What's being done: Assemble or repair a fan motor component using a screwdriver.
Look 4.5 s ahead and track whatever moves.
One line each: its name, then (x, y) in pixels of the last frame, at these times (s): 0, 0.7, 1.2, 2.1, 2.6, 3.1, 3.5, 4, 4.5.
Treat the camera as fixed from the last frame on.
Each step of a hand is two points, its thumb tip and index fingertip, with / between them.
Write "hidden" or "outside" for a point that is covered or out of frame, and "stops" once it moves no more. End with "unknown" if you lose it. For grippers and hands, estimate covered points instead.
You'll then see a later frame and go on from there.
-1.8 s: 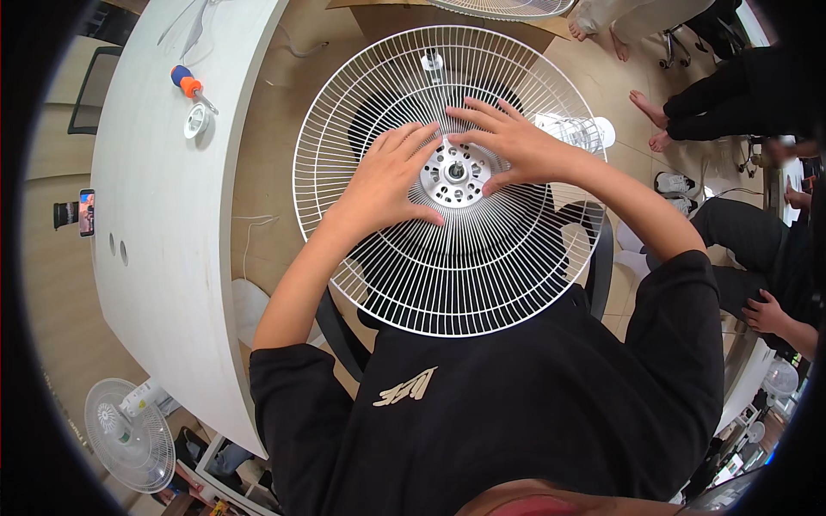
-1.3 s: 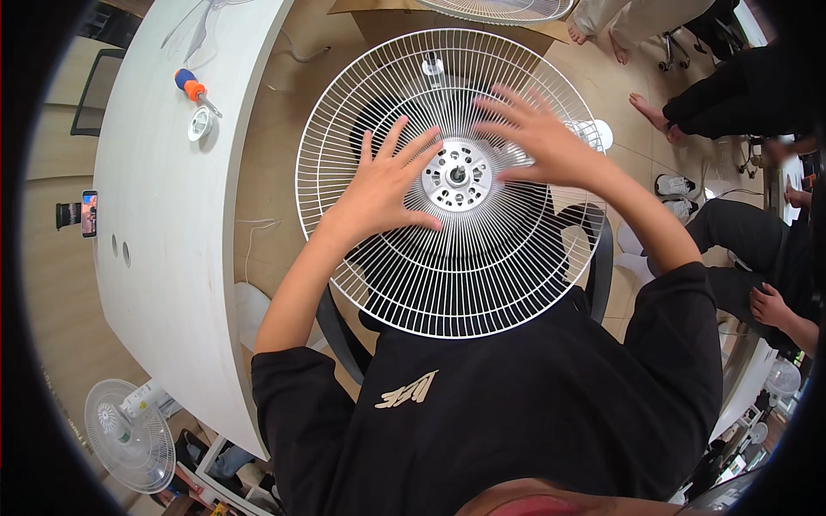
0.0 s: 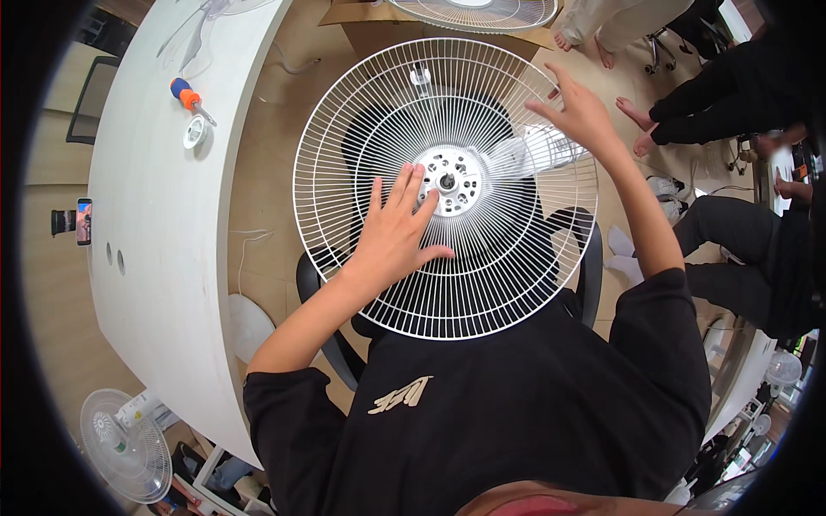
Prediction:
left hand: (450, 258)/(434, 193) (449, 254)/(452, 194) (452, 250)/(455, 189) (385, 195)/(376, 169) (410, 226)/(404, 175) (406, 225)/(401, 177) (407, 222)/(402, 182) (234, 117)/(220, 114) (275, 75)/(265, 73)
right hand: (526, 108)/(546, 65) (523, 133)/(548, 75) (465, 182)/(451, 139) (460, 184)/(444, 156) (457, 196)/(437, 168) (456, 197)/(439, 164) (462, 196)/(441, 169) (459, 195)/(439, 162) (460, 197)/(450, 172)

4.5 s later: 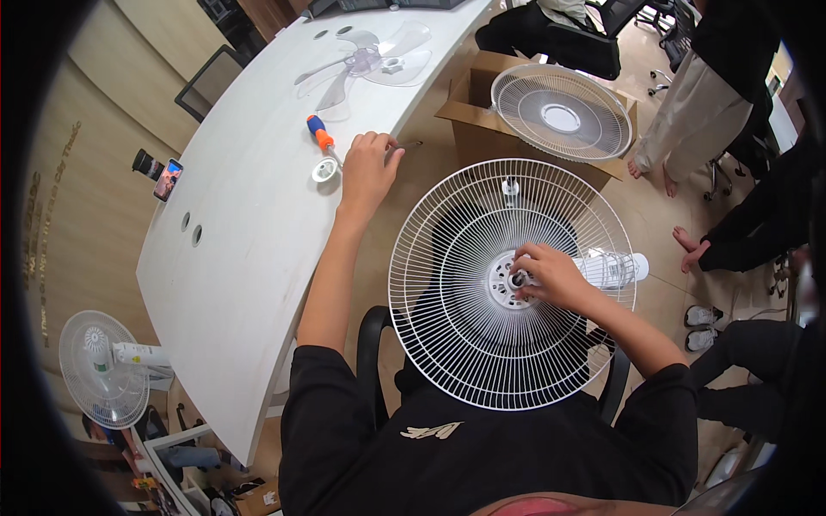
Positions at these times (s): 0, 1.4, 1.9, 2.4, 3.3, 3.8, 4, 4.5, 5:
white wire fan guard: (512, 283) (516, 282) (516, 281) (514, 283) (511, 266) (515, 271) (514, 271) (512, 281) (511, 283)
white fan motor body: (518, 280) (519, 280) (518, 279) (515, 282) (510, 264) (517, 264) (523, 262) (523, 273) (517, 280)
white plastic lock nut: (394, 66) (394, 66) (394, 66) (420, 92) (494, 178) (407, 221) (410, 229) (473, 263) (494, 248)
left hand: (398, 151)/(391, 146) (444, 97)/(428, 68) (425, 103)/(395, 76) (434, 89)/(406, 65) (489, 182)/(493, 162) (416, 221)/(410, 206) (416, 236)/(410, 219) (476, 287)/(483, 256) (492, 283)/(499, 240)
right hand: (519, 296)/(516, 274) (518, 294)/(519, 274) (519, 294)/(520, 272) (515, 298)/(517, 276) (510, 277)/(515, 252) (517, 277)/(519, 256) (523, 273)/(524, 253) (522, 291)/(520, 264) (515, 299)/(514, 269)

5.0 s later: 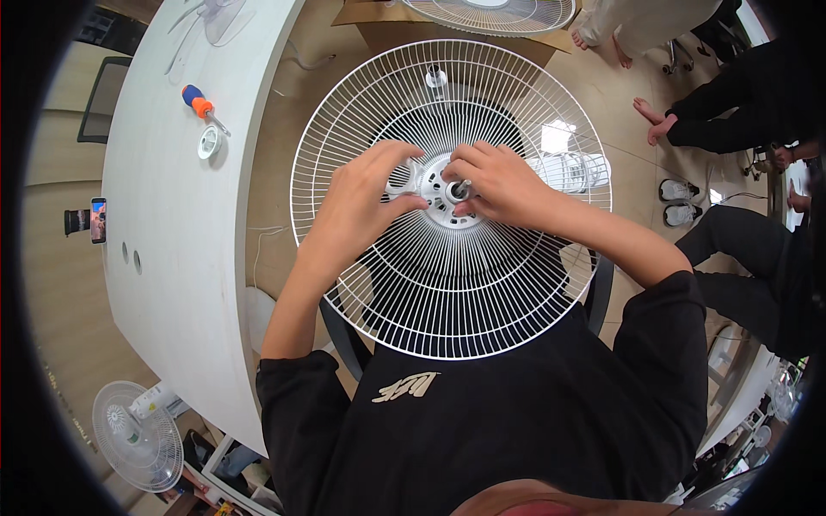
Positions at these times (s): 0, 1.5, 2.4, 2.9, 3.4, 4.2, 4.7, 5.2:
white plastic lock nut: (405, 179) (461, 191) stops
left hand: (423, 208)/(419, 155) (462, 209)/(459, 166) (453, 213)/(453, 163) (450, 208)/(452, 162) (455, 204)/(454, 177) (448, 208)/(454, 182) stops
right hand: (460, 212)/(451, 178) (471, 215)/(455, 156) (474, 211)/(462, 174) (474, 207)/(456, 168) (474, 207)/(460, 172) (475, 207)/(461, 169) (475, 208)/(463, 173) (469, 218)/(461, 164)

